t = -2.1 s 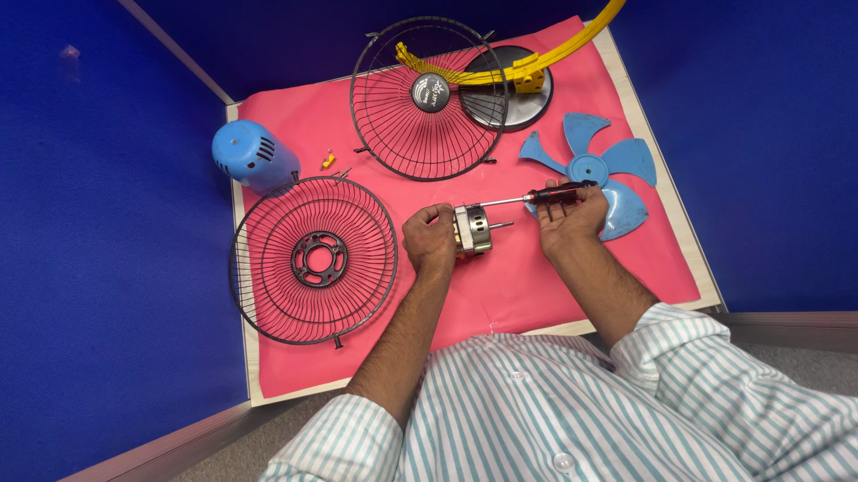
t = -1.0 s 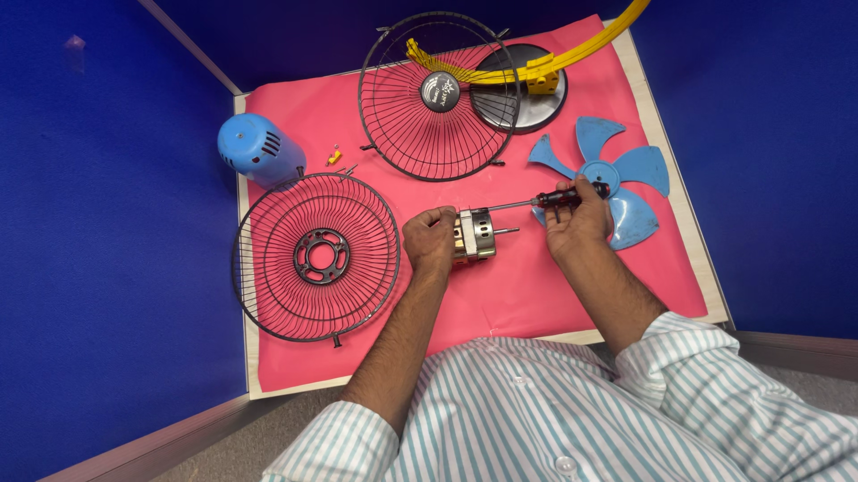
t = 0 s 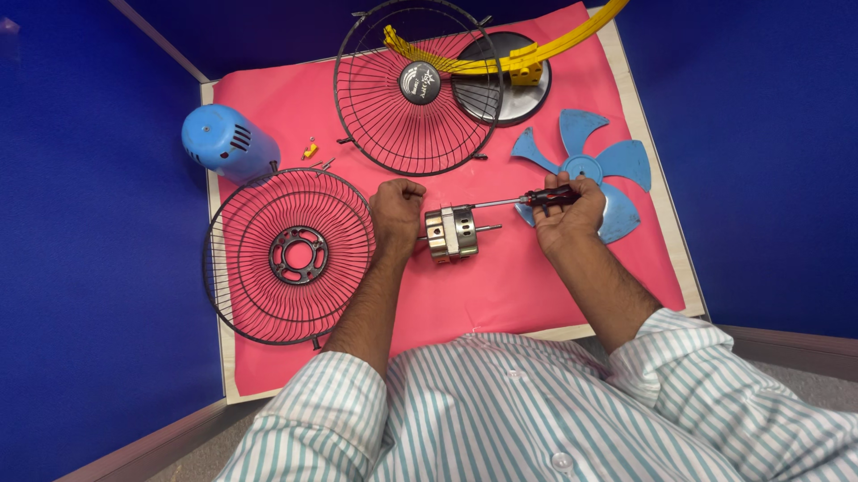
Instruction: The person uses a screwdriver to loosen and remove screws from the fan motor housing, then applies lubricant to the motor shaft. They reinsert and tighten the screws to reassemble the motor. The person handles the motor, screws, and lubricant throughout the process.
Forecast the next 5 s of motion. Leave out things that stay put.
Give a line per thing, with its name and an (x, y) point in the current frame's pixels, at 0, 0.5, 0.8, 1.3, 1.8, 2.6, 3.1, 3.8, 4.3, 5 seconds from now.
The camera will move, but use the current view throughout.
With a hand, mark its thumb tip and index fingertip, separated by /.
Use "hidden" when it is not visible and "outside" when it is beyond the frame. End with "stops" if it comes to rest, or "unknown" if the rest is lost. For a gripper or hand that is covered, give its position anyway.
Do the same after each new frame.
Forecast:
screwdriver with dark red handle: (531, 199) (533, 197) (532, 197) (543, 191) (547, 177) (507, 193) (480, 202) (472, 222) stops
long thin metal screw: (454, 208) (454, 208) (458, 207) (473, 200) (467, 173) hidden hidden (442, 176) (453, 183) (451, 179)
left hand: (418, 195)/(421, 190) (418, 192)/(426, 180) (466, 211)/(461, 204) (470, 203)/(467, 206) (471, 177)/(468, 182) (423, 201)/(420, 189) (420, 197)/(417, 197) (445, 177)/(449, 171) (453, 184)/(444, 171) (442, 178)/(439, 167)
right hand: (575, 181)/(574, 175) (577, 181)/(578, 175) (581, 181)/(581, 174) (595, 174)/(598, 163) (603, 175)/(594, 174) (525, 198)/(543, 179) (503, 226)/(509, 200) (507, 186)/(494, 160) (466, 188)/(452, 174) (478, 178)/(479, 175)

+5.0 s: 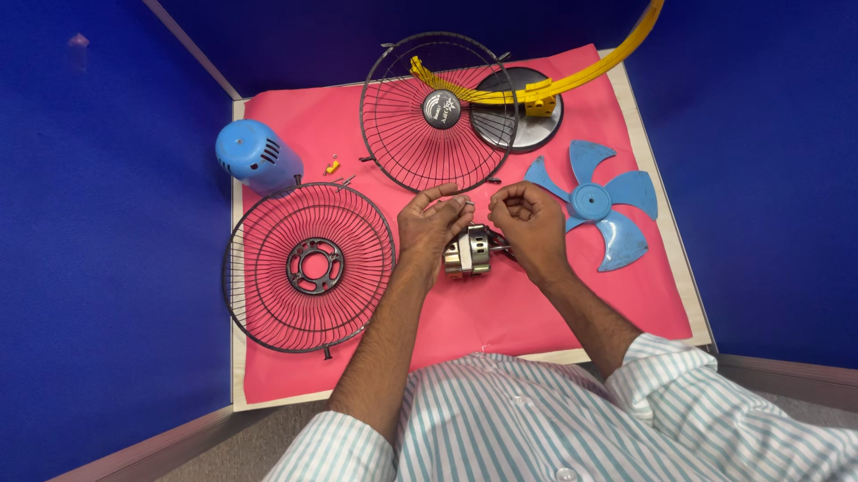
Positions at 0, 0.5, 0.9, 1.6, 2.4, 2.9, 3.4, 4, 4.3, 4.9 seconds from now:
left hand: (460, 200)/(456, 190) (466, 198)/(463, 192) (469, 198)/(464, 193) (469, 193)/(465, 187) (477, 198)/(472, 191) (475, 201)/(472, 194) (468, 202)/(465, 196) (476, 205)/(473, 199) (466, 205)/(462, 200) (472, 205)/(469, 200)
right hand: (494, 202)/(494, 199) (490, 199)/(486, 190) (491, 199)/(486, 191) (490, 197)/(486, 191) (493, 187)/(489, 210) (521, 179)/(500, 219) (482, 198)/(478, 199) (500, 187)/(496, 209) (478, 203)/(472, 200) (485, 198)/(488, 194)

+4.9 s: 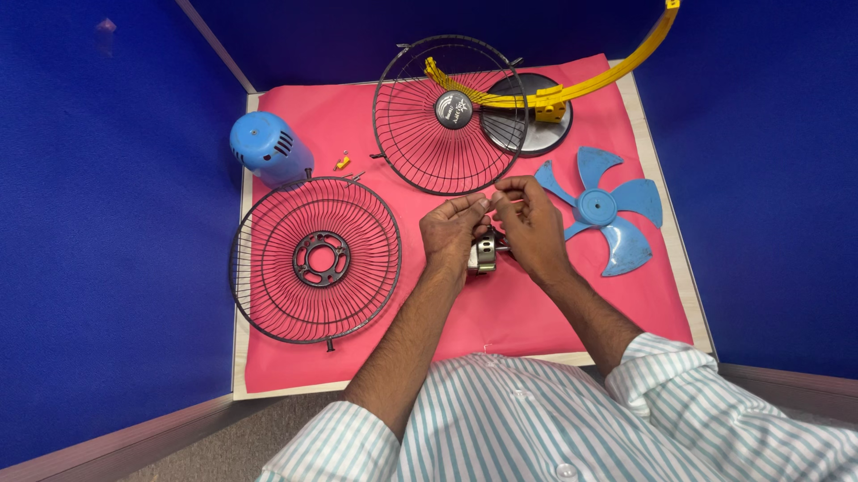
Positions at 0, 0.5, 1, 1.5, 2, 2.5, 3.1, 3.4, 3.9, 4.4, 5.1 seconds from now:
screwdriver with dark red handle: (499, 238) (499, 238) (499, 238) (499, 238) (499, 238) (499, 238) (505, 219) (518, 210) (502, 223) (511, 234) (520, 230)
long thin metal screw: (489, 201) (486, 205) (469, 201) (447, 227) (450, 222) (445, 221) stops
left hand: (484, 203)/(481, 198) (481, 207)/(480, 203) (462, 208)/(458, 202) (444, 225)/(443, 223) (442, 224)/(438, 218) (439, 232)/(437, 226) (508, 260)/(462, 222) (485, 252)/(453, 226) (474, 247)/(462, 223) (458, 240)/(467, 224) (461, 232)/(467, 219)
right hand: (498, 196)/(500, 192) (494, 191)/(489, 207) (499, 197)/(491, 198) (522, 218)/(513, 210) (515, 241)/(514, 232) (496, 248)/(508, 238) (509, 237)/(513, 228) (522, 223)/(523, 215) (505, 226)/(505, 246) (496, 223)/(493, 253) (495, 223)/(493, 243)

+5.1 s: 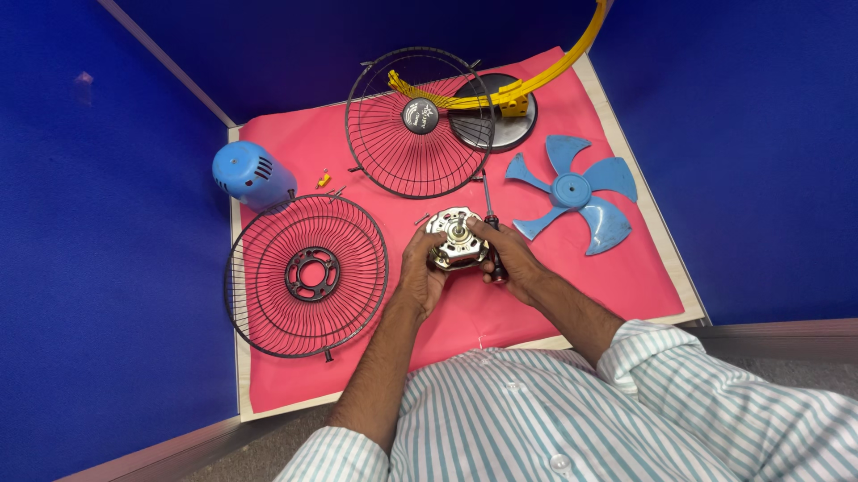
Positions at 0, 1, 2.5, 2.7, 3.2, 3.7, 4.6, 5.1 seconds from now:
screwdriver with dark red handle: (492, 224) (492, 232) (494, 221) (487, 220) (485, 220) (493, 192) (483, 195) (484, 208)
silver metal fan motor: (457, 238) (460, 238) (462, 226) (457, 226) (454, 223) stops
left hand: (440, 233)/(446, 219) (445, 236)/(436, 220) (474, 252)/(442, 211) (466, 255)/(436, 208) (472, 247)/(435, 199) (468, 238)/(434, 198) (466, 248)/(430, 204) (469, 251)/(429, 195)
right hand: (472, 220)/(473, 240) (480, 219)/(470, 241) (480, 218)/(483, 235) (476, 221)/(482, 236) (473, 221)/(482, 244) (500, 208)/(503, 189) (489, 192)/(502, 144) (493, 201)/(503, 156)

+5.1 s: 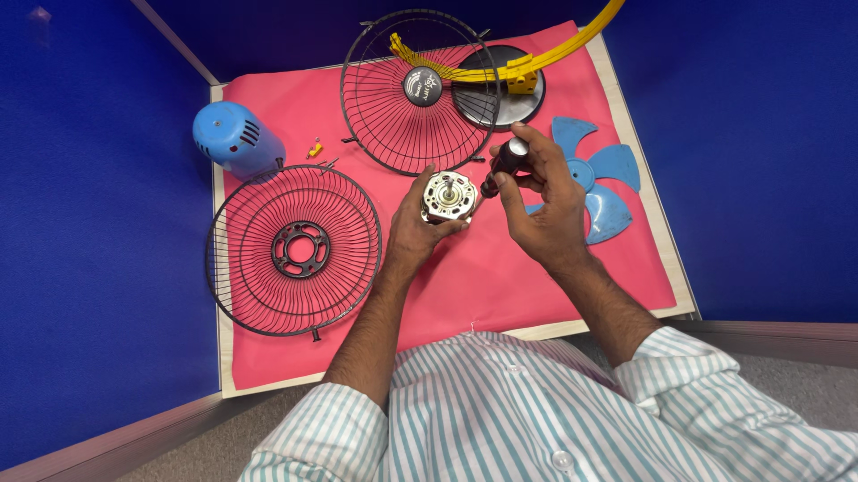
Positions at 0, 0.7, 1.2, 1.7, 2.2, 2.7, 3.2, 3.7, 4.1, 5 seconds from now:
screwdriver with dark red handle: (493, 182) (484, 180) (483, 171) (483, 166) (478, 170) (476, 177) (484, 174) (475, 177) (471, 181) (475, 166)
right hand: (501, 175)/(517, 127) (483, 180)/(500, 133) (477, 173)/(497, 127) (476, 173)/(495, 126) (473, 181)/(486, 134) (476, 185)/(477, 142) (478, 177)/(491, 145) (469, 189)/(480, 158) (471, 186)/(478, 157) (464, 174)/(486, 147)

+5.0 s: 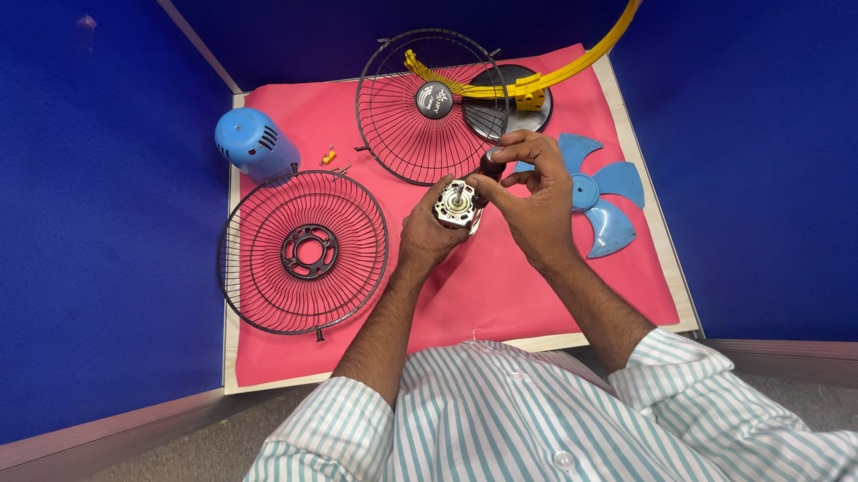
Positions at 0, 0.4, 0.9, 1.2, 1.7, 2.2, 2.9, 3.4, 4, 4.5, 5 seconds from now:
silver metal fan motor: (457, 205) (462, 203) (462, 200) (461, 200) (461, 198) (462, 199) (461, 198) (461, 198) (462, 193) (467, 193) (472, 195)
left hand: (474, 229)/(447, 178) (476, 231)/(451, 176) (478, 232)/(453, 174) (479, 230)/(453, 173) (479, 227)/(454, 172) (479, 228)/(454, 172) (480, 226)/(452, 172) (481, 225)/(452, 172) (483, 221)/(454, 166) (488, 213)/(454, 167) (489, 208)/(465, 161)

